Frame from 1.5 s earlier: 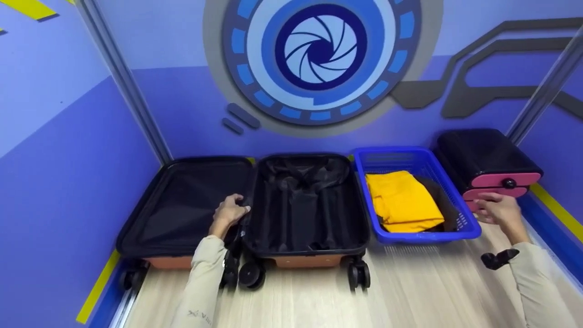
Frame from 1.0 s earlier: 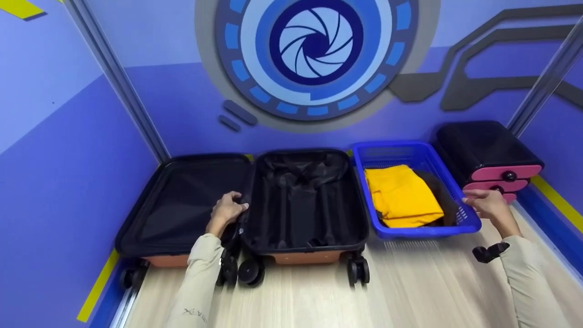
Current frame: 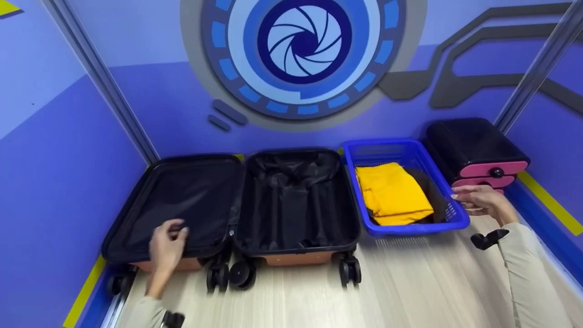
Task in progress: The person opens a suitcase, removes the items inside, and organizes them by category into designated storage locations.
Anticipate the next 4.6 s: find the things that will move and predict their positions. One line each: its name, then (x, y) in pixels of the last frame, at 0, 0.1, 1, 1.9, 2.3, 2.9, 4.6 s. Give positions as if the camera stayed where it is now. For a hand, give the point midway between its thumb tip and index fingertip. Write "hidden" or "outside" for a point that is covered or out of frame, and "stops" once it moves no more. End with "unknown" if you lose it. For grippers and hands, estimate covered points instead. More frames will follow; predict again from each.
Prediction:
pink hard-shell suitcase: (235, 210) (235, 210) (233, 209) (232, 206) (233, 201) (260, 189) (296, 197)
left hand: (187, 228) (166, 235) (124, 260) (121, 242) (117, 217) (234, 191) (292, 241)

